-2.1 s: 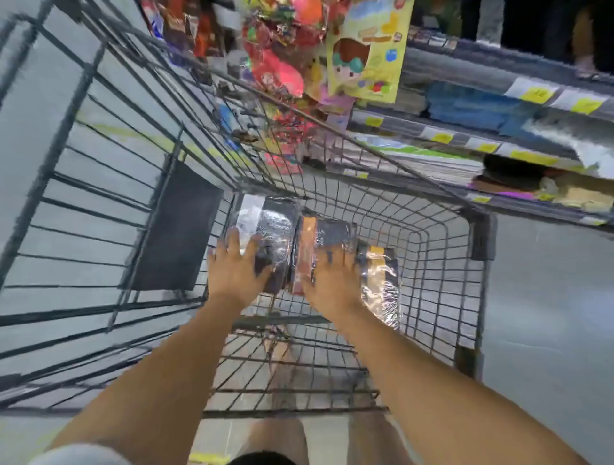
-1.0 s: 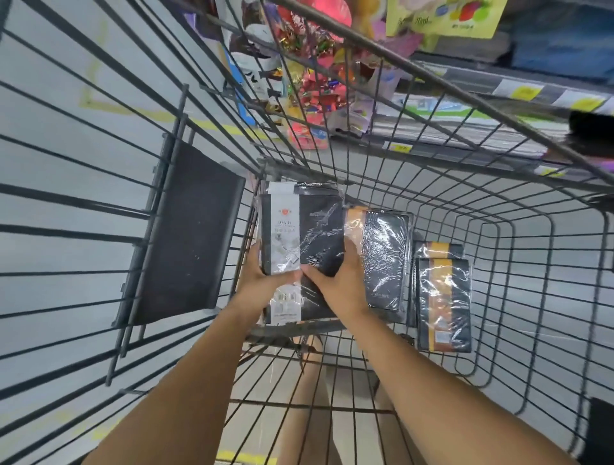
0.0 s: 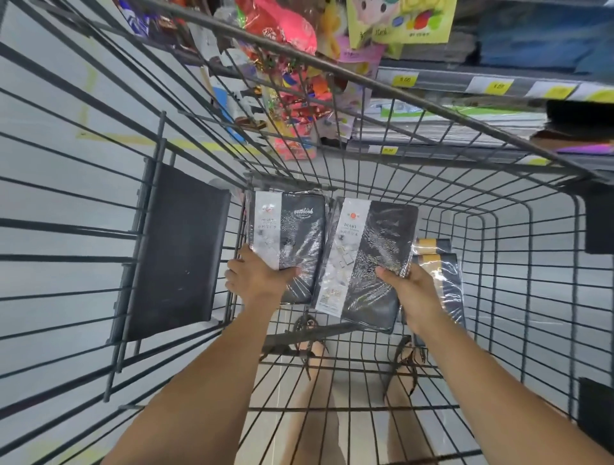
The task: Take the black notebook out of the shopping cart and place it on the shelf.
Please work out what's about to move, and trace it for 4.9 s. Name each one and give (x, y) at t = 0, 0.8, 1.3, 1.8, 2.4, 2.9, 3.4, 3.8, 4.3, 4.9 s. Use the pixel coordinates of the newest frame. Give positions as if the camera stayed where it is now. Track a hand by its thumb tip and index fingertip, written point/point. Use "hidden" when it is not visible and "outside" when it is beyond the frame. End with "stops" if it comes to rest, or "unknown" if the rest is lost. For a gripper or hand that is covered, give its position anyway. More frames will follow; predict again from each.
black notebook with white band: (367, 264) (588, 307) outside outside outside outside outside outside outside hidden
black notebook with white band: (287, 244) (398, 345) outside outside outside outside outside outside outside outside
left hand: (299, 270)/(243, 252) (349, 331)/(304, 313) unknown
right hand: (374, 270)/(382, 260) outside outside outside outside outside outside outside outside outside

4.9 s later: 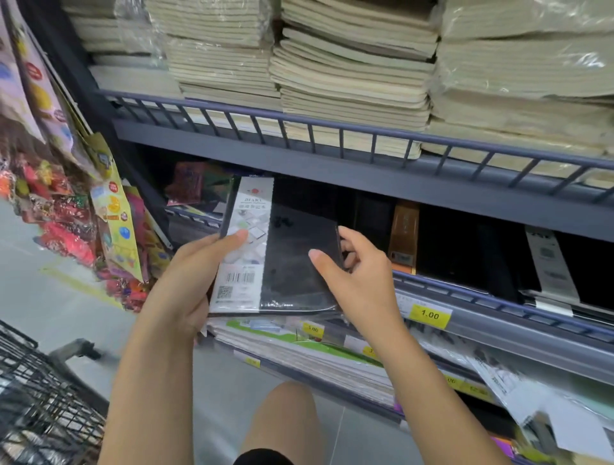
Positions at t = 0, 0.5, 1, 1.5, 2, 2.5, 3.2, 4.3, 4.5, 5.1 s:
black notebook with white band: (278, 246) (310, 239) (307, 241) (310, 229) (295, 220) (291, 217) stops
left hand: (250, 235)/(261, 238) (266, 227)/(261, 221) (295, 302)/(260, 221) (298, 267)/(263, 217) (273, 246)/(242, 213) (273, 244)/(243, 211) (106, 419)/(93, 298) outside outside outside
right hand: (307, 248)/(326, 227) (312, 253)/(357, 222) (287, 300)/(354, 225) (299, 273)/(360, 220) (283, 260)/(343, 227) (282, 259)/(341, 231) outside/(348, 346) outside outside outside

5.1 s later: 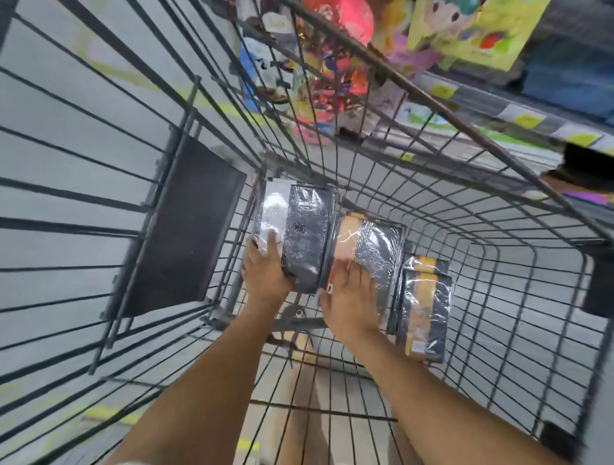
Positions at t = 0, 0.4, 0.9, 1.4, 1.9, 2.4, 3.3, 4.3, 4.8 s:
black notebook with white band: (297, 235) (296, 236) (310, 254) (344, 263) (344, 263) (397, 300) outside outside outside
black notebook with white band: hidden hidden hidden (291, 225) (291, 231) (302, 274) outside outside outside
left hand: (294, 278)/(268, 229) (289, 266)/(251, 221) (292, 283)/(275, 231) (295, 256)/(265, 230) (293, 259)/(256, 228) (280, 300)/(270, 256) outside outside outside
right hand: (322, 289)/(341, 259) (321, 298)/(339, 268) (323, 279)/(334, 270) (352, 284)/(361, 279) (353, 280)/(369, 269) (407, 317)/(423, 293) outside outside outside

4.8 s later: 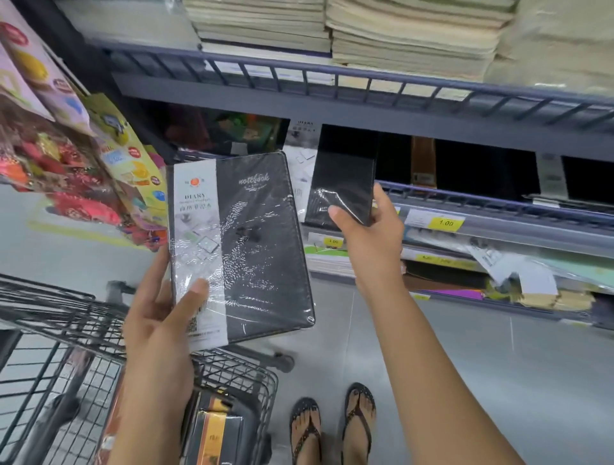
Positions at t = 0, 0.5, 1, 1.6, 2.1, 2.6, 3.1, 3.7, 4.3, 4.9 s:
black notebook with white band: (331, 177) (334, 164) (353, 171) hidden hidden hidden hidden hidden hidden hidden
black notebook with white band: (240, 249) (257, 240) (283, 233) (321, 190) (325, 175) (322, 167) (322, 160) stops
black notebook with orange band: (133, 409) (133, 409) (133, 409) (133, 409) (133, 409) (133, 409) (133, 409) (133, 409) (133, 409) (150, 405)
left hand: (206, 286)/(173, 242) (225, 275)/(193, 230) (250, 263)/(220, 217) (279, 228)/(268, 211) (306, 215)/(273, 177) (302, 192)/(273, 162) (298, 212)/(244, 180) outside/(241, 396) outside/(87, 433) (136, 428)/(112, 383)
right hand: (331, 211)/(351, 180) (334, 184)/(374, 168) (329, 249)/(339, 229) (354, 210)/(371, 196) (330, 220)/(377, 180) (331, 199)/(379, 161) (332, 218)/(382, 188) outside/(332, 396) outside/(113, 460) (141, 424)/(187, 398)

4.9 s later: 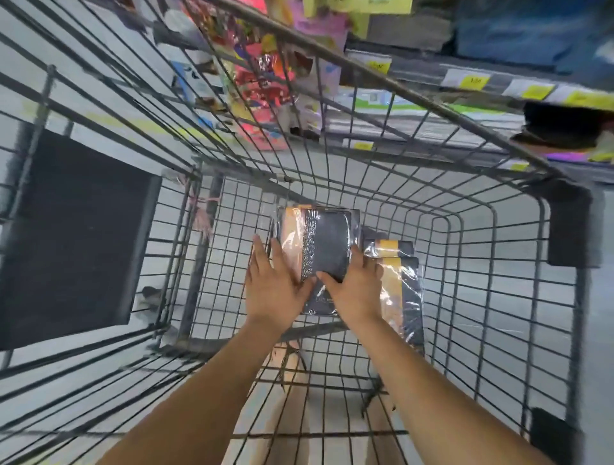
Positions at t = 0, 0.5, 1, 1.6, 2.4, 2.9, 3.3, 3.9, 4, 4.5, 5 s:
black notebook with orange band: (319, 254) (349, 274) (370, 279) (410, 289) outside outside outside outside outside outside outside
black notebook with orange band: hidden (300, 242) (310, 259) (304, 285) outside outside outside outside outside outside outside
left hand: (317, 274)/(269, 237) (328, 275)/(306, 241) (298, 276)/(278, 237) (290, 282)/(269, 240) outside outside outside outside outside outside outside
right hand: (319, 271)/(354, 247) (350, 287)/(374, 272) (377, 292)/(402, 273) (424, 296)/(469, 240) outside outside outside outside outside outside outside

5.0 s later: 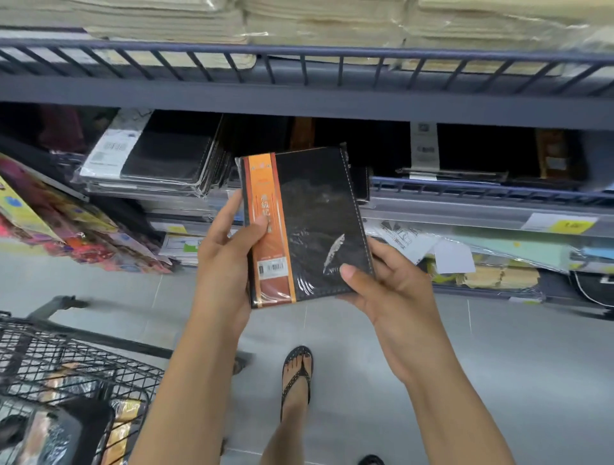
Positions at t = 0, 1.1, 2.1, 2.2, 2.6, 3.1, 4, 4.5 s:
black notebook with orange band: (305, 226) (331, 169) (326, 157) (326, 157) (326, 157) (326, 157) hidden hidden
black notebook with orange band: (52, 431) (52, 431) (52, 431) (52, 431) (52, 431) (52, 431) (52, 431) (36, 436)
left hand: (266, 220)/(246, 187) (311, 210)/(283, 183) (314, 327)/(273, 279) (316, 378)/(277, 316) outside outside (49, 464)/(32, 414) (9, 463)/(15, 409)
right hand: (342, 273)/(343, 238) (340, 204)/(372, 178) (361, 336)/(398, 291) (372, 389)/(402, 330) outside outside outside/(90, 422) (23, 461)/(75, 415)

